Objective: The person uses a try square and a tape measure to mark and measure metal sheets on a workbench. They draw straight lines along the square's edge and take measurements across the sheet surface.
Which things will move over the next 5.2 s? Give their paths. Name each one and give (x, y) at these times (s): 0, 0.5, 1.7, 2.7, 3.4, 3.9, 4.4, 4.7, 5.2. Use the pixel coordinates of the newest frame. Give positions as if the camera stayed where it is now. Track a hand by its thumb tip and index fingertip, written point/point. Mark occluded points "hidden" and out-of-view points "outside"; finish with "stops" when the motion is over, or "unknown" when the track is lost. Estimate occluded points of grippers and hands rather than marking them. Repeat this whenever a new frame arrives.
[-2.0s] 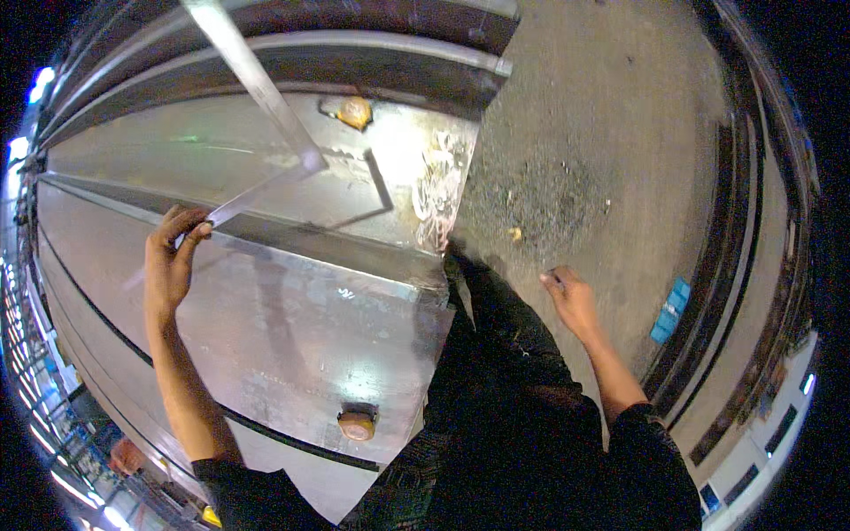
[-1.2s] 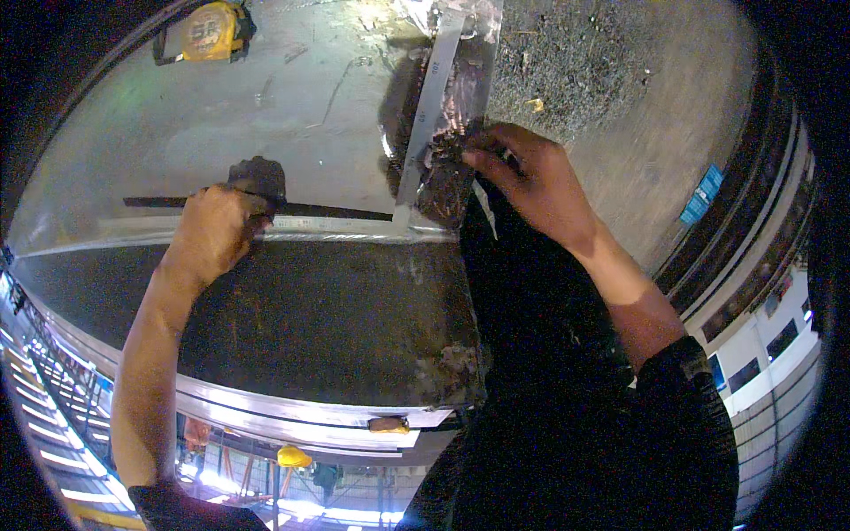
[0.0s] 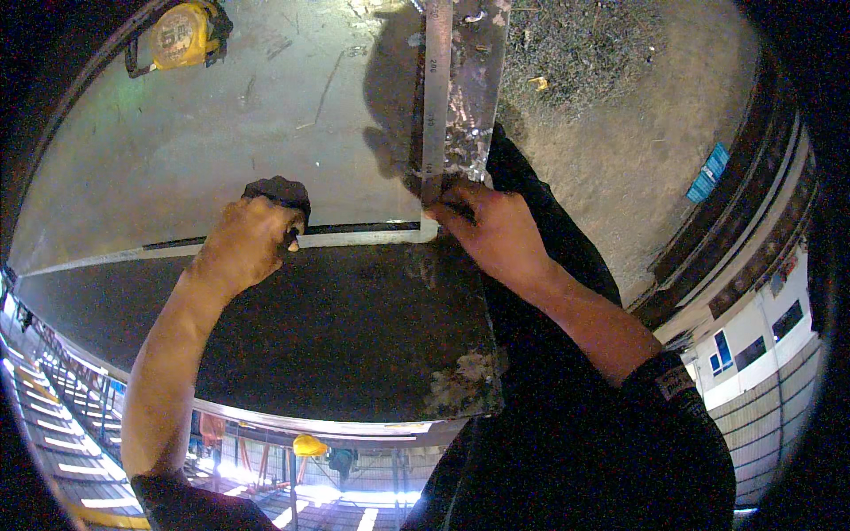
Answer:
left hand: (286, 238)/(294, 228) (287, 243)/(295, 238) (287, 247)/(288, 234) (305, 238)/(303, 225) (301, 236)/(302, 227) (290, 248)/(294, 237) (301, 245)/(294, 236) (289, 252)/(296, 236) (290, 244)/(296, 236)
right hand: (441, 216)/(450, 205) (445, 238)/(453, 229) (439, 241)/(445, 229) (455, 236)/(457, 220) (455, 240)/(458, 226) (438, 240)/(440, 228) stops

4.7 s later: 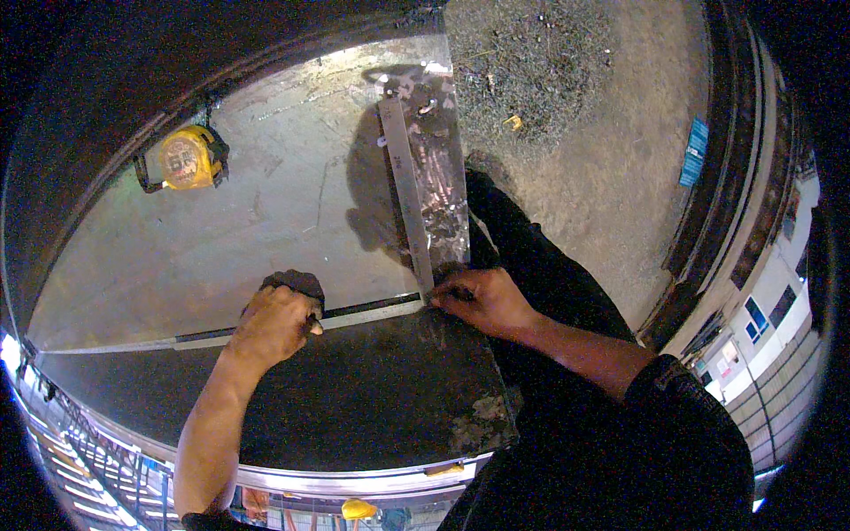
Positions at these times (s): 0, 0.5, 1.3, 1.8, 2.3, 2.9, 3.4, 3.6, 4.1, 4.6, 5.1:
white chalk stick: hidden hidden hidden (469, 304) (457, 281) (455, 282) (457, 283) (458, 279) (457, 283) (467, 277) (459, 288)
right hand: (441, 302)/(441, 291) (440, 303)/(441, 292) (521, 289)/(500, 277) (484, 309)/(490, 283) (447, 294)/(448, 274) (441, 295)/(442, 282) (442, 296)/(444, 283) (443, 294)/(446, 280) (442, 295)/(445, 282) (445, 293)/(448, 277) (441, 298)/(445, 286)

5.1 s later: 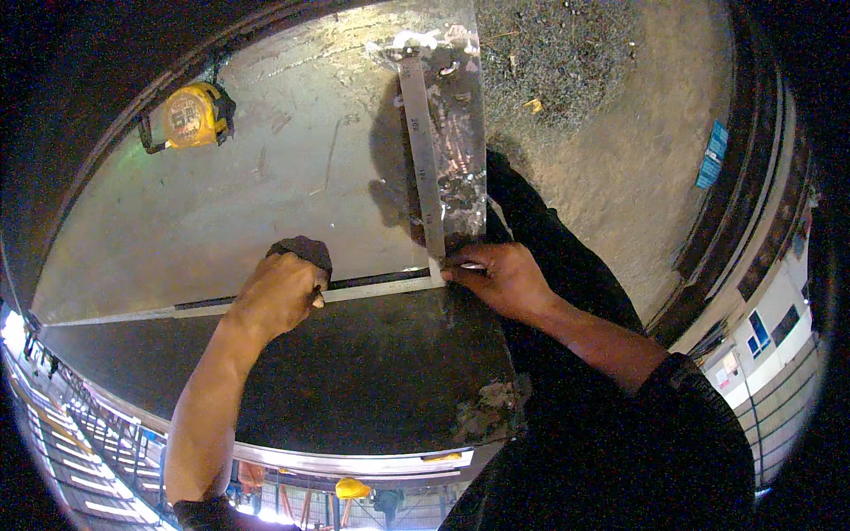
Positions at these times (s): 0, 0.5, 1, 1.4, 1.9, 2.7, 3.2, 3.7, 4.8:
white chalk stick: (471, 267) (472, 266) (473, 265) (473, 266) (494, 256) (473, 278) (495, 226) (443, 81) (444, 175)
right hand: (452, 276)/(457, 264) (450, 275)/(456, 264) (453, 275)/(457, 262) (451, 276)/(455, 265) (499, 262)/(491, 245) (489, 287)/(472, 270) (505, 230)/(498, 213) (459, 104)/(473, 81) (447, 190)/(454, 165)

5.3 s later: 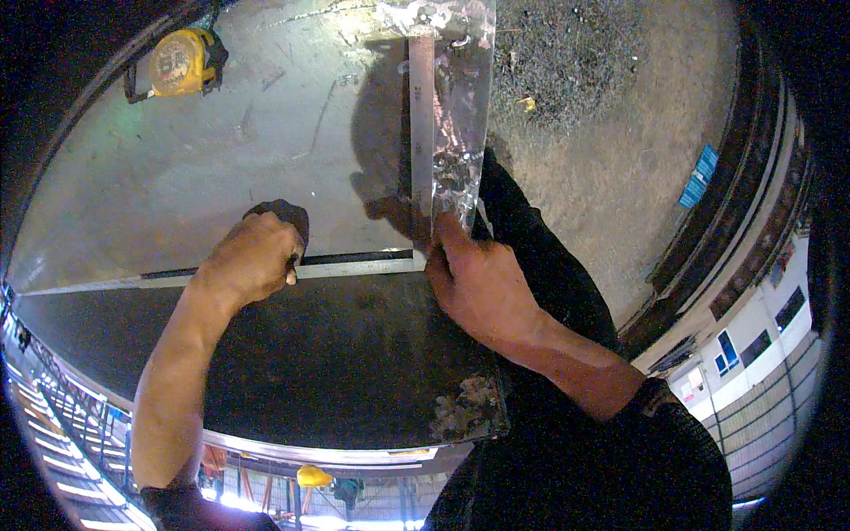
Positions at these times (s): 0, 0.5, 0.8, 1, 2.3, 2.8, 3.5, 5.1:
steel L-shaped try square: (420, 250) (420, 250) (344, 347) (201, 368) hidden outside outside hidden
white chalk stick: (493, 170) (530, 186) (547, 194) (581, 204) (604, 164) (625, 193) (654, 241) (525, 470)
left hand: (289, 273)/(287, 260) (285, 273)/(283, 263) (184, 301)/(179, 269) (100, 310)/(95, 275) outside outside outside (545, 469)/(539, 451)
right hand: (439, 261)/(440, 226) (444, 263)/(442, 237) (556, 195)/(569, 183) (583, 202)/(596, 201) (606, 174)/(598, 164) (603, 209)/(602, 209) (663, 247)/(652, 233) unknown

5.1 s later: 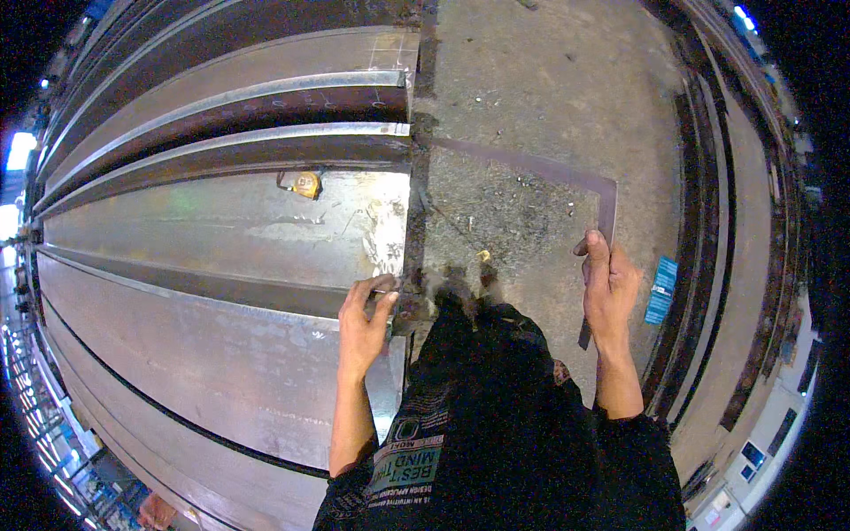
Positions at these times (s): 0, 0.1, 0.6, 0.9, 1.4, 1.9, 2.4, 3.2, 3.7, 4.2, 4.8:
steel L-shaped try square: (604, 189) (569, 182) (553, 220) (599, 295) (549, 202) (425, 186) (391, 172) (395, 166) (445, 201) (533, 228) (561, 237)
white chalk stick: (385, 293) (388, 292) (401, 284) hidden hidden hidden hidden hidden hidden hidden hidden
yellow tape measure with black strap: (307, 185) (307, 185) (307, 185) (307, 185) (307, 185) (307, 185) (307, 185) (306, 203) (310, 234) stops
left hand: (393, 294)/(388, 278) (395, 292)/(390, 277) (412, 285)/(407, 273) (459, 265)/(469, 268) (431, 198)/(435, 201) (323, 180)/(324, 179) (300, 168)/(301, 167) (315, 213)/(290, 203) (304, 204)/(289, 200) (370, 177)/(358, 174) (414, 188)/(402, 177)
right hand: (587, 235)/(582, 250) (562, 237)/(560, 254) (560, 266)/(563, 274) (605, 336)/(604, 331) (562, 237)/(546, 258) (426, 213)/(419, 230) (387, 175)/(378, 188) (393, 168)/(387, 180) (465, 220)/(463, 241) (552, 253)/(545, 271) (575, 266)/(571, 277)

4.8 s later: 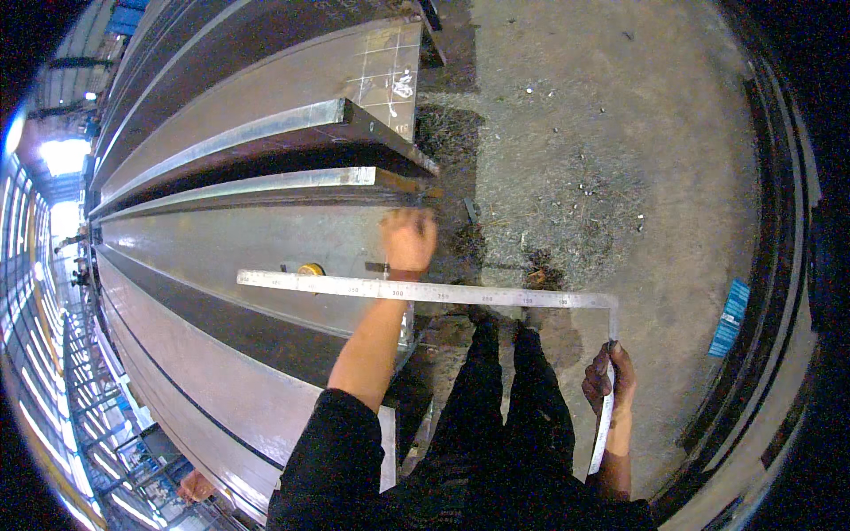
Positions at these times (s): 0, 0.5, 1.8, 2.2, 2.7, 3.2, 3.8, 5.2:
steel L-shaped try square: (604, 301) (599, 282) (377, 219) (397, 204) (403, 204) (402, 199) (407, 199) (411, 214)
left hand: (428, 221)/(412, 207) (487, 269)/(477, 261) (288, 215)/(300, 222) (314, 208)/(316, 205) (320, 208)/(324, 206) (323, 199)/(328, 195) (327, 200)/(333, 198) (329, 190)/(339, 190)
right hand: (616, 344)/(607, 360) (611, 325)/(600, 348) (389, 293)/(392, 293) (400, 274)/(411, 270) (399, 267)/(409, 266) (406, 261)/(415, 259) (409, 261)/(417, 259) (408, 238)/(415, 238)

